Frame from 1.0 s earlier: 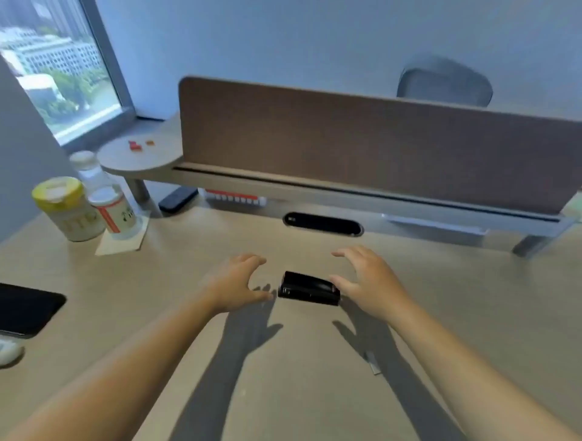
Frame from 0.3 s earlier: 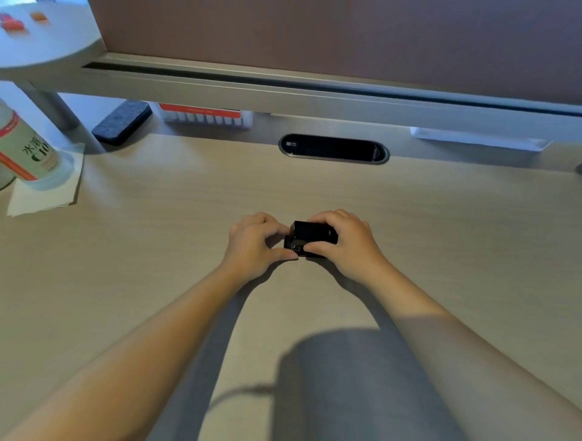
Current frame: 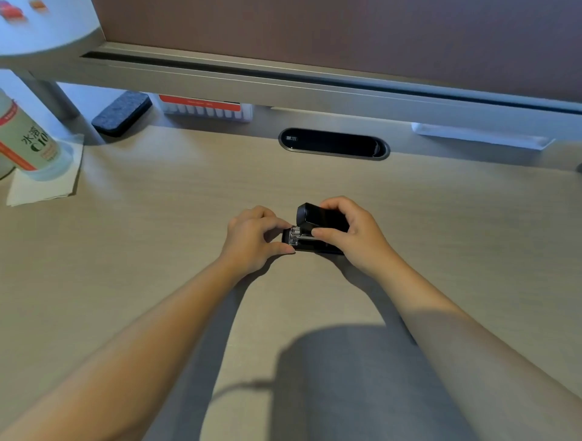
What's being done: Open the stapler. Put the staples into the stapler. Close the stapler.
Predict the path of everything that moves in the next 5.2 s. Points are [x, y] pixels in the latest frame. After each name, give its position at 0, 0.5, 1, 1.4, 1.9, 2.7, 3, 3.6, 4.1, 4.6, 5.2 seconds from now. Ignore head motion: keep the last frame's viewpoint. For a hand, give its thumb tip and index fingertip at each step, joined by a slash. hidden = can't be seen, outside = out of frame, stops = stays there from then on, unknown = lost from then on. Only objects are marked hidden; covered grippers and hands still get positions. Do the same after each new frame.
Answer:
black stapler: [315, 235] [336, 241] [355, 248] [360, 251] [368, 259] [355, 325] [347, 319] [342, 319] [342, 319] [340, 319] [374, 328]
silver strip of staples: [413, 328] [413, 328] [413, 328] [413, 328] [410, 330] [356, 318] [331, 303] [326, 302] [328, 306] [321, 304] [321, 304]
left hand: [293, 246]/[290, 227] [292, 246]/[289, 224] [293, 248]/[291, 227] [300, 257]/[296, 235] [304, 264]/[301, 243] [306, 314]/[309, 290] stops
right hand: [309, 229]/[313, 212] [351, 218]/[362, 200] [429, 256]/[436, 237] [427, 253]/[458, 216] [399, 325]/[410, 319] [359, 317]/[355, 303] [335, 303]/[330, 287] [332, 302]/[325, 284] [337, 313]/[339, 299] [338, 317]/[338, 284] [425, 322]/[474, 286]

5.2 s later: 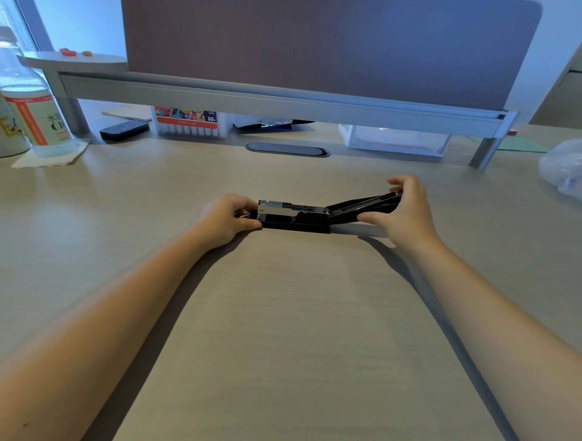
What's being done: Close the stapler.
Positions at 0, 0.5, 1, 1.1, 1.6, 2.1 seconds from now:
black stapler: [316, 217] [310, 214] [288, 211] [287, 210] [291, 210] [292, 214]
left hand: [261, 221]/[264, 208] [260, 219]/[265, 208] [263, 222]/[266, 210] [262, 222]/[264, 210] [267, 180]/[268, 212] [268, 192]/[265, 210]
right hand: [356, 212]/[385, 179] [341, 182]/[363, 152] [279, 202]/[276, 175] [277, 206]/[271, 179] [304, 212]/[302, 197] [305, 221]/[301, 196]

